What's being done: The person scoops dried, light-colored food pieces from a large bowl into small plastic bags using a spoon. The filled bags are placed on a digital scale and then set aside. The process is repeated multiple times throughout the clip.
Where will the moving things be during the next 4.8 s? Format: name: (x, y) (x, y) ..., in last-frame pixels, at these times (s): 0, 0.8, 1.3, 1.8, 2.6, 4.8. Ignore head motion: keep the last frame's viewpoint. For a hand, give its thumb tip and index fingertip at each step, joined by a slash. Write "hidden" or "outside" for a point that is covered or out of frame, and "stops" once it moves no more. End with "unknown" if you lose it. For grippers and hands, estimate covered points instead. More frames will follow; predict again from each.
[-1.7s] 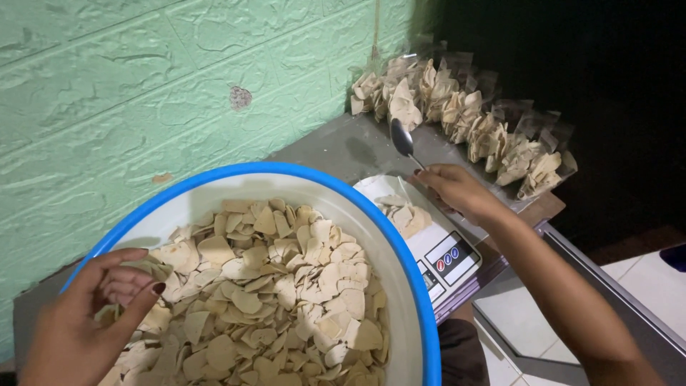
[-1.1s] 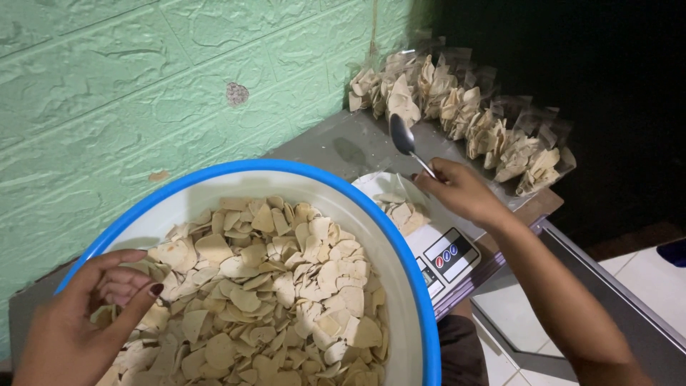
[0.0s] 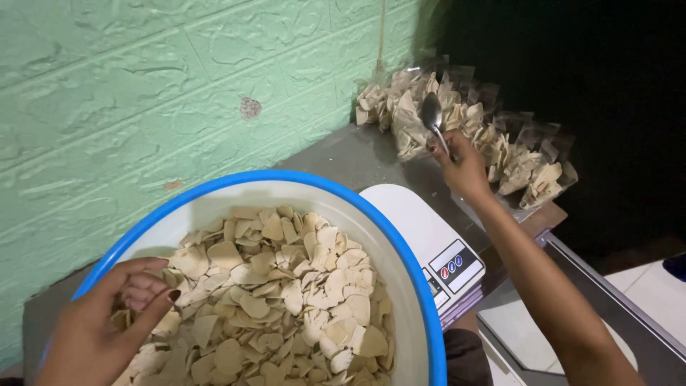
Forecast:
metal spoon: (437, 129) (435, 116) (443, 111) (383, 135) (369, 125) (335, 377)
clear plastic bag of chips: (411, 131) (418, 127) (426, 128) (432, 135) stops
clear plastic bag: hidden hidden hidden (216, 173) (328, 167) (224, 260)
left hand: (167, 298)/(166, 269) (176, 302)/(176, 270) (179, 304)/(178, 274) (180, 303)/(179, 277) (188, 312)/(191, 287) unknown
right hand: (436, 147)/(437, 148) (412, 149)/(441, 135) (421, 139)/(437, 134) (398, 152)/(394, 156) (376, 140)/(368, 138) (366, 364)/(348, 360)

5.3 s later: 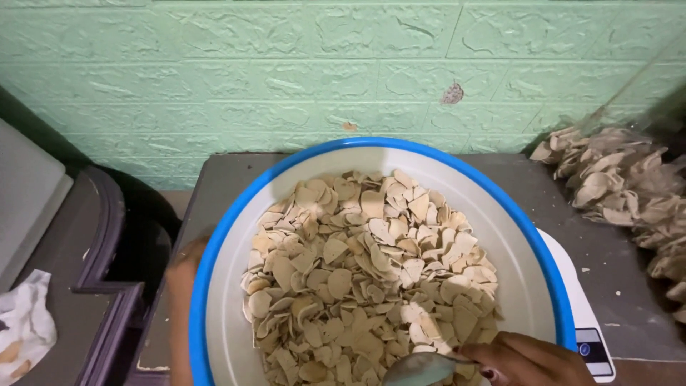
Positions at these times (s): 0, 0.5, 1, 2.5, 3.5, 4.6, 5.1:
metal spoon: (445, 365) (449, 358) (449, 357) (435, 180) (420, 284) (490, 220) (427, 236)
clear plastic bag: (392, 234) (377, 218) (410, 229) (416, 223) (404, 219) (413, 217) (416, 232)
left hand: (219, 282)/(221, 267) (179, 184)/(143, 170) (373, 147)/(396, 154) (416, 227)/(421, 169) (417, 254)/(440, 194) (407, 222)/(417, 199) (409, 222)/(418, 219)
right hand: (458, 382)/(458, 349) (462, 382)/(459, 347) (474, 375)/(466, 348) (443, 220)/(442, 213) (504, 269)/(423, 229) (538, 236)/(533, 231) (475, 242)/(462, 241)

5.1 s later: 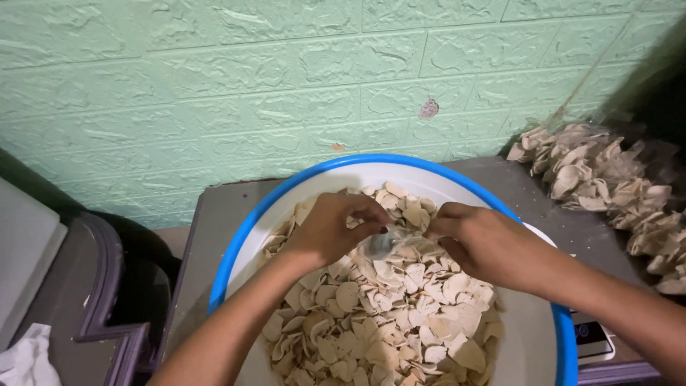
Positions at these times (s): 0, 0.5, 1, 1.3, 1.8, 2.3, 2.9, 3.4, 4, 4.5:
metal spoon: (401, 241) (407, 234) (453, 208) (501, 219) (485, 259) (497, 254) (464, 261) (460, 254) (483, 197) (478, 183)
clear plastic bag: (388, 238) (388, 234) (391, 225) (398, 222) (399, 223) (402, 220) (410, 222) (407, 222) (402, 233) (400, 226)
left hand: (381, 229)/(388, 225) (374, 224)/(386, 216) (375, 223)/(390, 220) (379, 228)/(391, 219) (383, 224)/(384, 224) (385, 221)/(387, 223) (398, 220)/(402, 217) (396, 220)/(402, 219) (397, 234)/(401, 236) (392, 225)/(397, 230)
right hand: (445, 241)/(433, 241) (451, 238)/(434, 238) (508, 216)/(487, 210) (547, 209)/(535, 204) (515, 244)/(529, 260) (533, 235)/(546, 257) (481, 260)/(478, 259) (493, 251)/(483, 249) (521, 197)/(520, 192) (517, 176)/(521, 183)

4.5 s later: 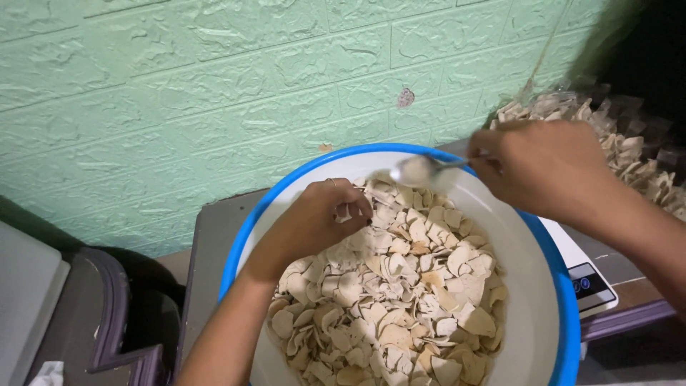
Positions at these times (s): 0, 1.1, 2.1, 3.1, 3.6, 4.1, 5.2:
metal spoon: (439, 166) (456, 218) (437, 230) (436, 160) (480, 276) (430, 259) (452, 238)
left hand: (366, 217)/(371, 221) (355, 213)/(359, 214) (347, 216)/(367, 219) (360, 220)/(372, 216) (360, 212)/(370, 211) (357, 216)/(369, 207) (365, 218)/(370, 202)
right hand: (471, 154)/(478, 160) (483, 193)/(500, 213) (460, 222)/(455, 225) (467, 136)/(477, 150) (501, 251)/(510, 255) (451, 250)/(457, 255) (487, 222)/(475, 225)

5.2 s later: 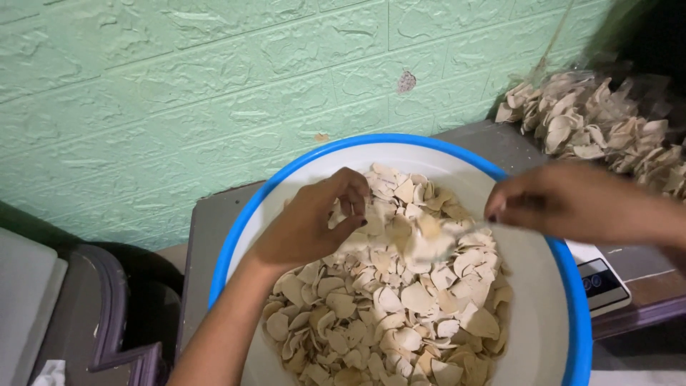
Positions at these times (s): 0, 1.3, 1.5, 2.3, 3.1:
metal spoon: (459, 236) (414, 132) (381, 138) (399, 126) (452, 220)
left hand: (363, 218)/(368, 201) (367, 218)/(373, 200) (369, 225)/(374, 207) (350, 225)/(364, 210) (351, 235)/(355, 236)
right hand: (498, 220)/(484, 222) (454, 140)/(464, 141) (395, 170)/(411, 182) (418, 153)/(421, 173) (475, 212)/(491, 212)

